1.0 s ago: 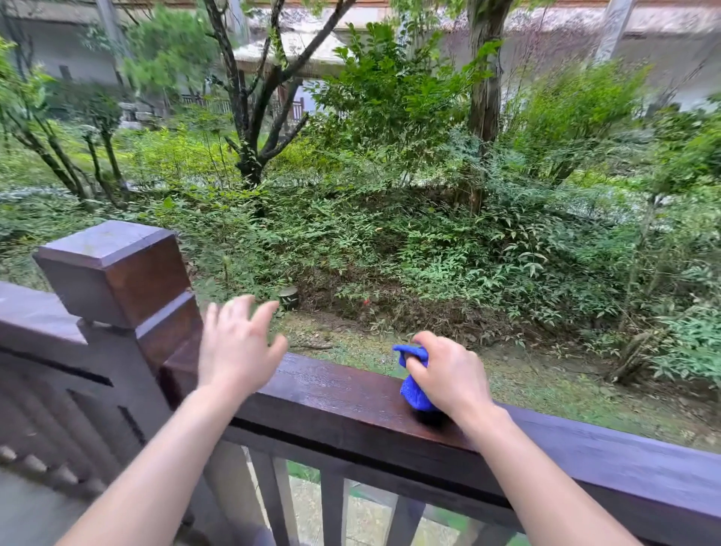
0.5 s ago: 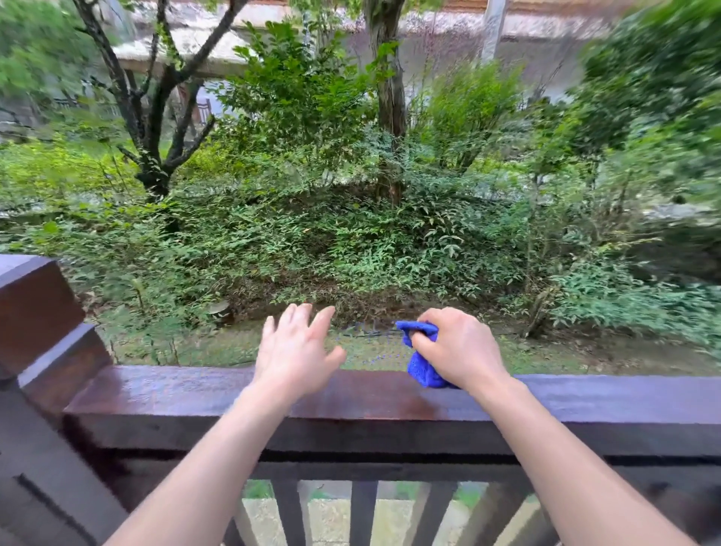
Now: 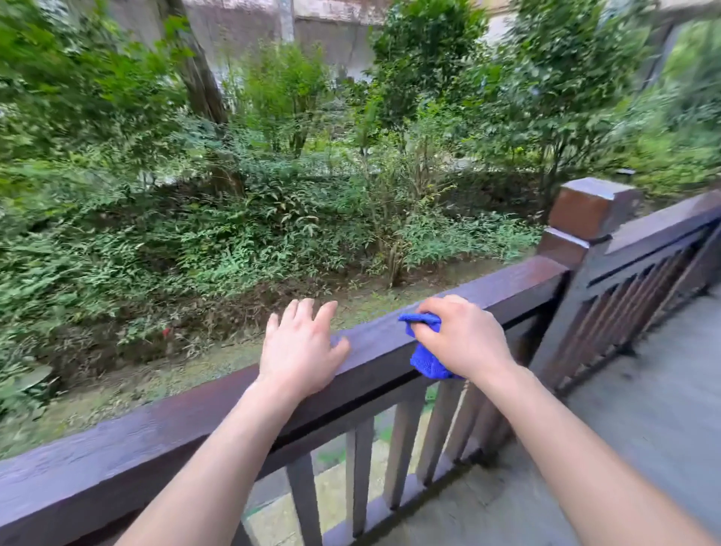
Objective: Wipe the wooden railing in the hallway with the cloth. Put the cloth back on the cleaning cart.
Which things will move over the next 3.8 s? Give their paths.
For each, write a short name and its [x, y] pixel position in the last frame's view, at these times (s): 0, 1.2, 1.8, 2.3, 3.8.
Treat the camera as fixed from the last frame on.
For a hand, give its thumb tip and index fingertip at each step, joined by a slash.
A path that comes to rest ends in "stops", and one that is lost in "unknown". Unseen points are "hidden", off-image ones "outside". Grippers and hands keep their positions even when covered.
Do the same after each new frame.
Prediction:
blue cloth: [426, 347] outside outside outside outside
left hand: [342, 334]/[331, 300] outside outside outside outside
right hand: [416, 325]/[419, 317] outside outside outside outside

